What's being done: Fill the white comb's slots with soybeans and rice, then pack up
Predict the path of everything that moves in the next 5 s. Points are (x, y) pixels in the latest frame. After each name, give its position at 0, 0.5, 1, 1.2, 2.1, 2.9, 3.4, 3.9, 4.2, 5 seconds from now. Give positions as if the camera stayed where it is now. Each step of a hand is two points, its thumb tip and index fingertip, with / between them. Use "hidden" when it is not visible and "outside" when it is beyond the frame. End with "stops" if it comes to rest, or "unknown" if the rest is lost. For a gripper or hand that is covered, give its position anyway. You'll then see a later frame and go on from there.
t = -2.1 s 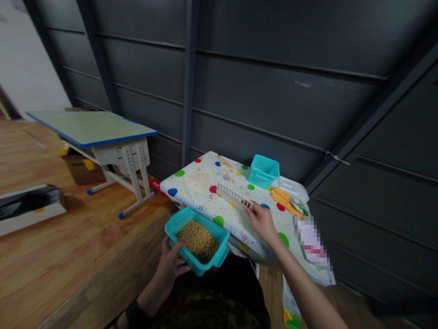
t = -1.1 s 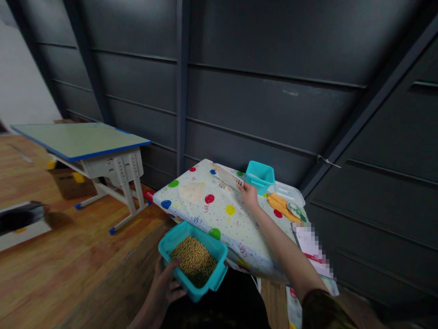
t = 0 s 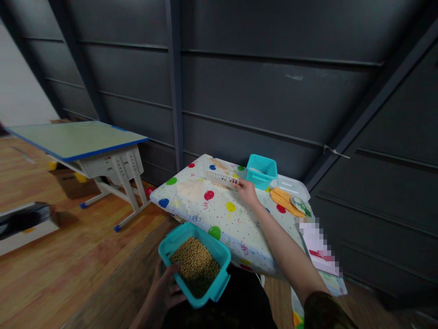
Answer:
white slotted plastic comb: (223, 180) (222, 180) (221, 181) (223, 181) hidden (222, 185) (230, 183) (237, 181) (241, 176) (227, 186)

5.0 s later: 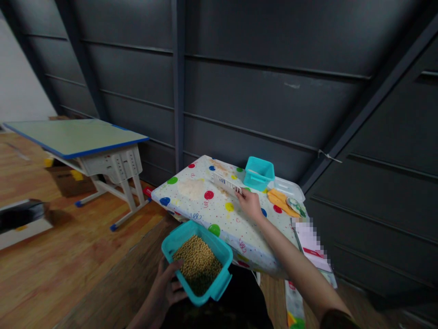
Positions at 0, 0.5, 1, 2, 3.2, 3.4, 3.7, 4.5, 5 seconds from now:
white slotted plastic comb: (226, 186) (224, 189) (223, 189) (229, 189) (234, 193) (249, 200) (246, 211) (230, 217) (233, 197)
teal container of soybeans: (197, 261) (197, 262) (197, 262) (198, 263) (208, 269) (213, 273) (211, 267) (203, 257) (203, 258)
left hand: (185, 256)/(174, 250) (186, 256)/(174, 249) (186, 257)/(174, 249) (188, 257)/(175, 251) (194, 264)/(183, 257) (200, 268)/(190, 259) (199, 263)/(188, 255) (191, 253)/(179, 248) (191, 252)/(180, 249)
right hand: (236, 192)/(234, 196) (234, 194)/(231, 193) (234, 194)/(231, 195) (240, 193)/(247, 201) (244, 197)/(245, 203) (258, 207)/(260, 216) (258, 221)/(253, 222) (244, 228)/(240, 232) (244, 205)/(245, 216)

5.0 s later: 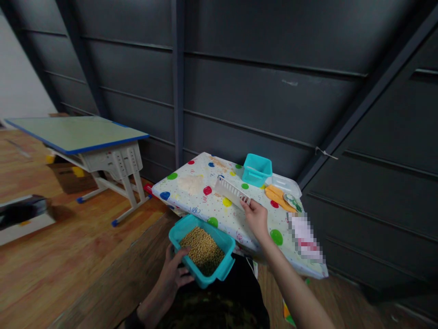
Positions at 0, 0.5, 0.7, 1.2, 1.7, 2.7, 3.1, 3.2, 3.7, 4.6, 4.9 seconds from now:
white slotted plastic comb: (231, 192) (230, 194) (227, 194) (229, 191) (228, 193) (225, 198) (225, 201) (225, 201) (223, 204) (225, 202) (222, 208)
right hand: (241, 199)/(242, 210) (240, 199)/(242, 210) (238, 200)/(239, 209) (241, 197)/(239, 200) (239, 199)/(239, 206) (238, 205)/(242, 215) (237, 208)/(240, 217) (237, 209)/(240, 219) (234, 210)/(239, 223) (236, 209)/(239, 221) (234, 214)/(241, 228)

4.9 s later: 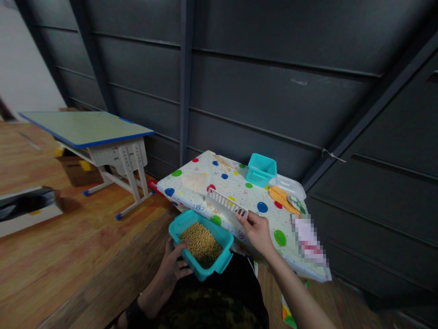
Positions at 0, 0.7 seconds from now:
right hand: (238, 213)/(245, 227) (240, 210)/(242, 217)

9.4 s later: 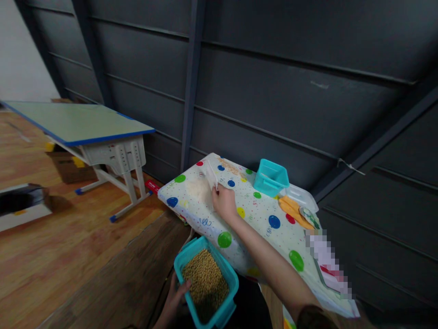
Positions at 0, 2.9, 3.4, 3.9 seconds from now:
white slotted plastic comb: (209, 176) (334, 194) outside hidden
teal container of soybeans: (206, 282) hidden hidden (280, 179)
teal container of rice: (272, 178) (298, 163) (372, 235) hidden
right hand: (215, 188)/(212, 191) (313, 172)/(311, 180) (403, 263)/(390, 272) unknown

